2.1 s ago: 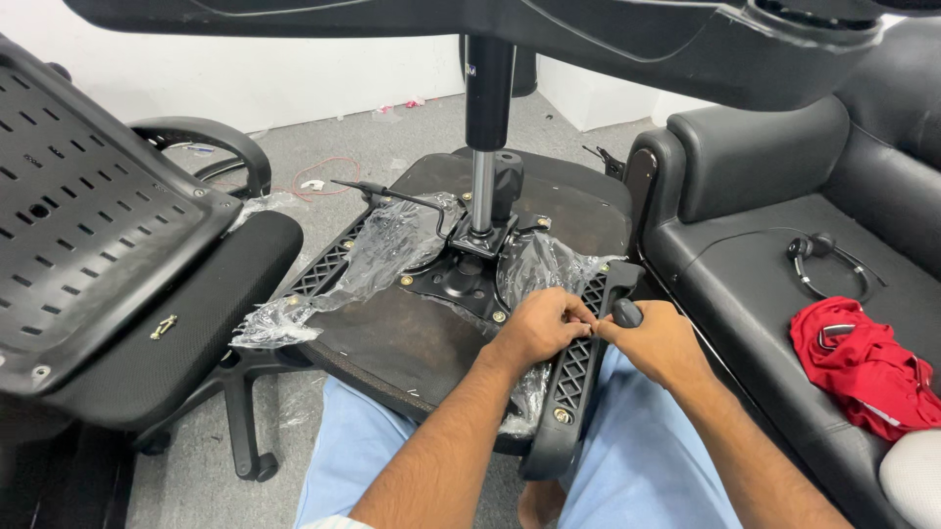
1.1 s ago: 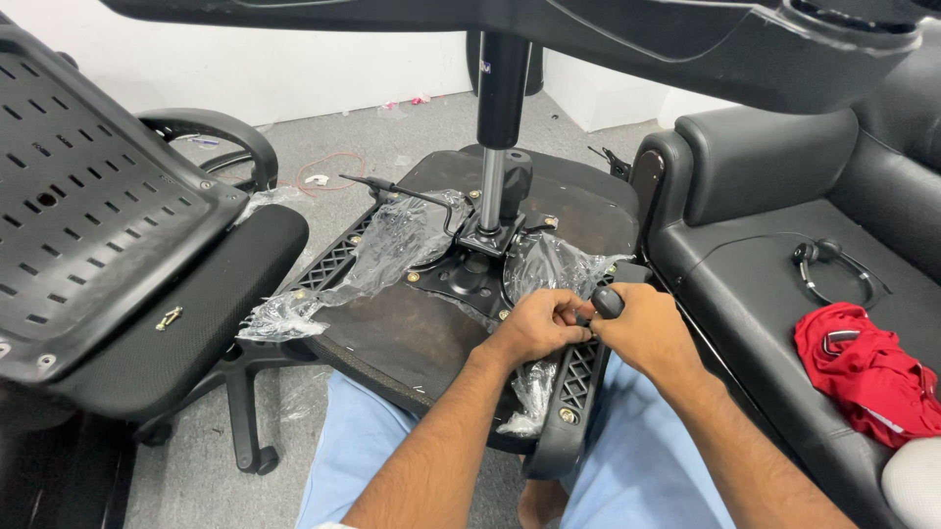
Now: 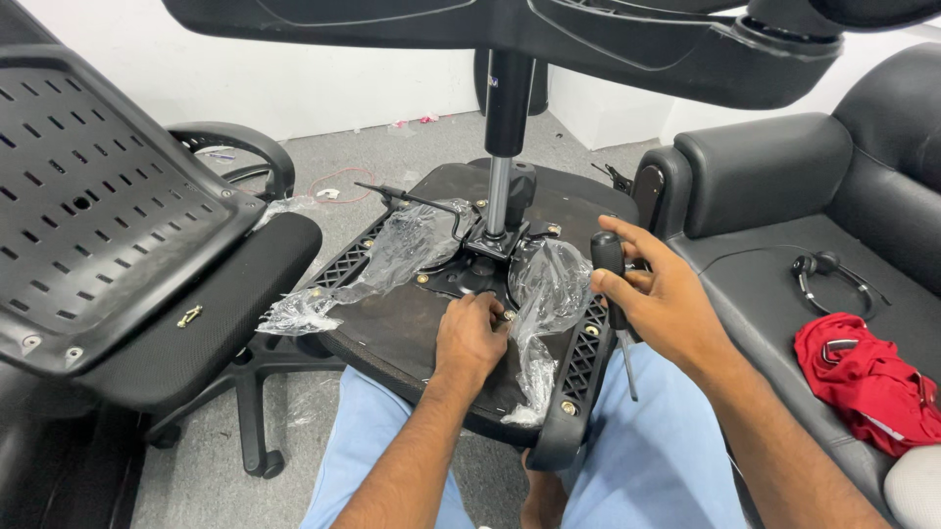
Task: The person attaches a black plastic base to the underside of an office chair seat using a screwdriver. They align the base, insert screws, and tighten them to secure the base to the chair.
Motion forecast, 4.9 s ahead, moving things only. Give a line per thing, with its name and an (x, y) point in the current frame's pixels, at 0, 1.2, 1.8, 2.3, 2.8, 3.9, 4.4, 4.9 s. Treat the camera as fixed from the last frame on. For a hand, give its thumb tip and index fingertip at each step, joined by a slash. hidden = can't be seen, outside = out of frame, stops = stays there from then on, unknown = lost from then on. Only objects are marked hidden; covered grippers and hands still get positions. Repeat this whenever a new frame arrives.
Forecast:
black-handled screwdriver: (613, 294) (610, 322) (614, 323) (616, 326) (612, 327) (621, 318) stops
left hand: (505, 327)/(497, 314) (576, 400)/(579, 387) (578, 401)/(583, 393) (578, 399)/(585, 394) (576, 401)/(582, 398) (630, 359)/(591, 326) (622, 369)/(597, 332) (624, 366)/(597, 334)
right hand: (595, 280)/(603, 221) (624, 315)/(624, 255) (610, 316)/(623, 269) (618, 320)/(622, 274) (614, 323)/(613, 278) (612, 320)/(626, 282) (620, 319)/(628, 278) (621, 319)/(626, 267)

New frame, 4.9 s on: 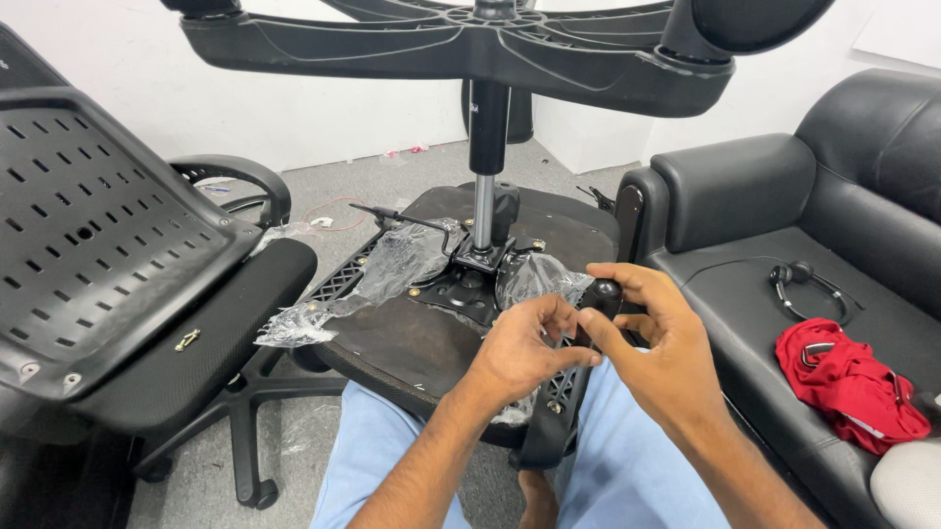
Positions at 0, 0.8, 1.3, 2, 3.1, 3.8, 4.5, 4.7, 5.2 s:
left hand: (599, 364)/(574, 336) (592, 352)/(597, 319) (594, 360)/(592, 324) (597, 349)/(589, 325) (598, 367)/(576, 338) (600, 379)/(573, 348) (598, 358)/(600, 332) (603, 361)/(589, 343) (597, 353)/(606, 334)
right hand: (592, 319)/(594, 271) (618, 316)/(601, 261) (610, 317)/(604, 259) (614, 316)/(597, 262) (612, 321)/(593, 267) (586, 316)/(592, 264) (613, 316)/(609, 264) (609, 316)/(603, 271) (597, 315)/(606, 267)

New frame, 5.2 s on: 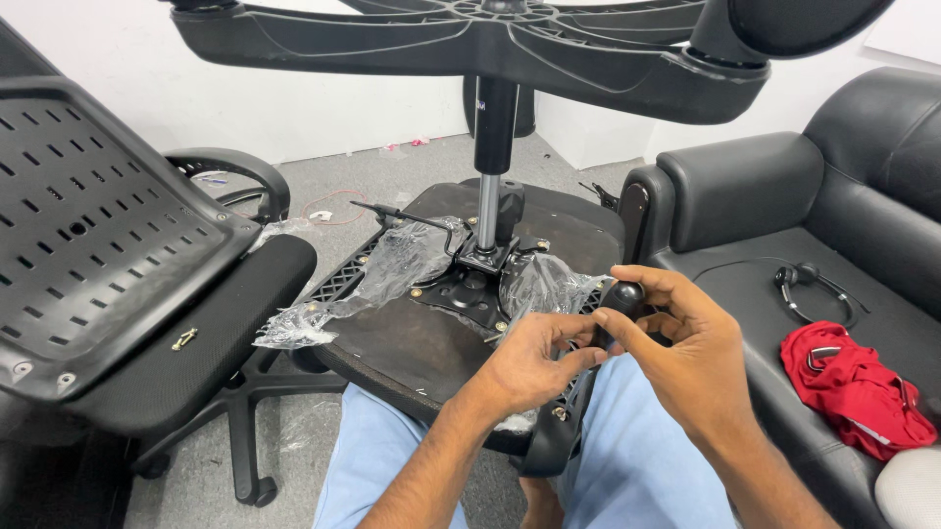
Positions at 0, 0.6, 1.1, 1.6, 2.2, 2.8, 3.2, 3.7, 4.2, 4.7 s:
left hand: (604, 358)/(613, 339) (604, 360)/(618, 345) (602, 359)/(618, 346) (601, 360)/(615, 349) (602, 361)/(595, 333) (608, 374)/(590, 338) (593, 358)/(606, 318) stops
right hand: (606, 320)/(616, 271) (601, 323)/(615, 278) (602, 323)/(615, 280) (600, 325)/(614, 282) (616, 321)/(608, 269) (622, 327)/(603, 275) (633, 322)/(611, 265) (625, 323)/(610, 263) (615, 318)/(605, 268) (625, 321)/(614, 264)

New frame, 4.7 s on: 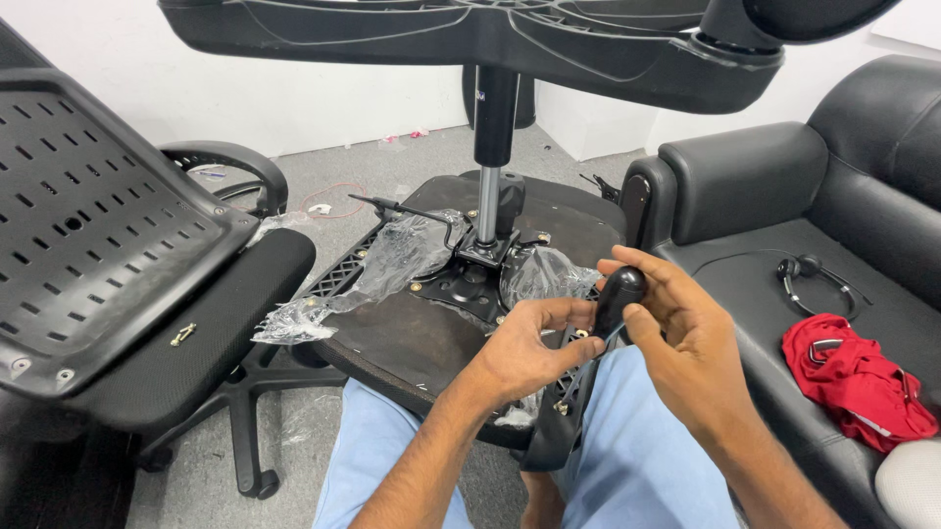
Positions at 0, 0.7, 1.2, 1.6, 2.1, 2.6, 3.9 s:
black-handled screwdriver: (612, 307) (618, 309) (615, 308) (618, 308) (617, 311) (667, 309) (645, 324)
brass bolt: (562, 407) (562, 407) (562, 407) (562, 407) (562, 407) (561, 406) (494, 324)
left hand: (602, 350)/(604, 315) (619, 361)/(607, 335) (617, 352)/(612, 329) (613, 354)/(610, 326) (588, 327)/(583, 315) (571, 414)/(573, 406) (493, 319)/(482, 325)
right hand: (629, 314)/(618, 257) (627, 315)/(624, 256) (627, 317)/(624, 252) (625, 320)/(625, 250) (631, 314)/(646, 246) (677, 294)/(698, 235) (645, 303)/(659, 249)

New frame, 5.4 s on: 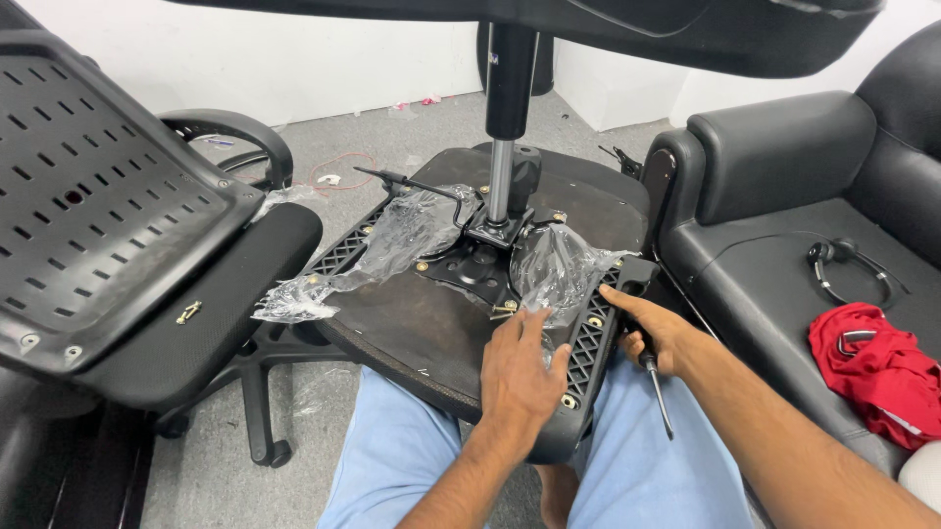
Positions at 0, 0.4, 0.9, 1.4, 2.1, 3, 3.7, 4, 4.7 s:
black-handled screwdriver: (648, 361) (656, 368) (637, 390) (626, 405) (623, 419) (628, 425) (684, 282) (702, 219) (676, 223)
left hand: (566, 349)/(543, 305) (561, 324)/(571, 311) (558, 313)/(562, 302) (568, 313)/(585, 280) (633, 312)/(593, 283) (618, 328)/(602, 281) (616, 330)/(608, 281) (622, 326)/(606, 275) (616, 290)/(621, 284)
right hand: (606, 290)/(617, 317) (608, 294)/(618, 323) (596, 307)/(599, 332) (585, 320)/(587, 348) (584, 336)/(586, 357) (583, 354)/(600, 369) (705, 244)/(721, 238) (719, 201)/(739, 165) (668, 209)/(697, 168)

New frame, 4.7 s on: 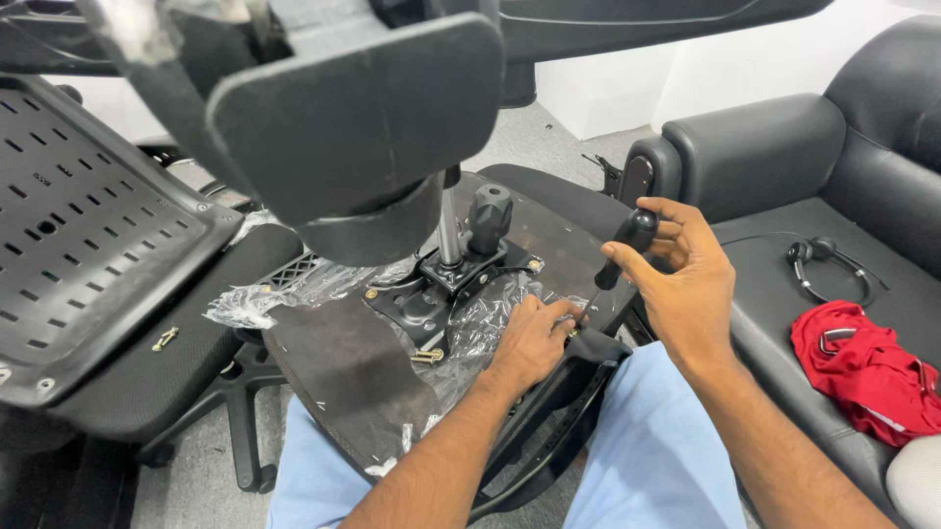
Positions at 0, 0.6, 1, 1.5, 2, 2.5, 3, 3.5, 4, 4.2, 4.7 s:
black-handled screwdriver: (616, 264) (601, 265) (597, 262) (598, 260) (594, 262) (596, 261) (602, 265) stops
right hand: (608, 251)/(636, 207) (589, 252)/(613, 208) (587, 248)/(608, 204) (596, 249)/(604, 202) (580, 245)/(597, 205) (597, 240)/(604, 197) (596, 238)/(616, 209) (600, 238)/(621, 212) (617, 237)/(622, 208) stops

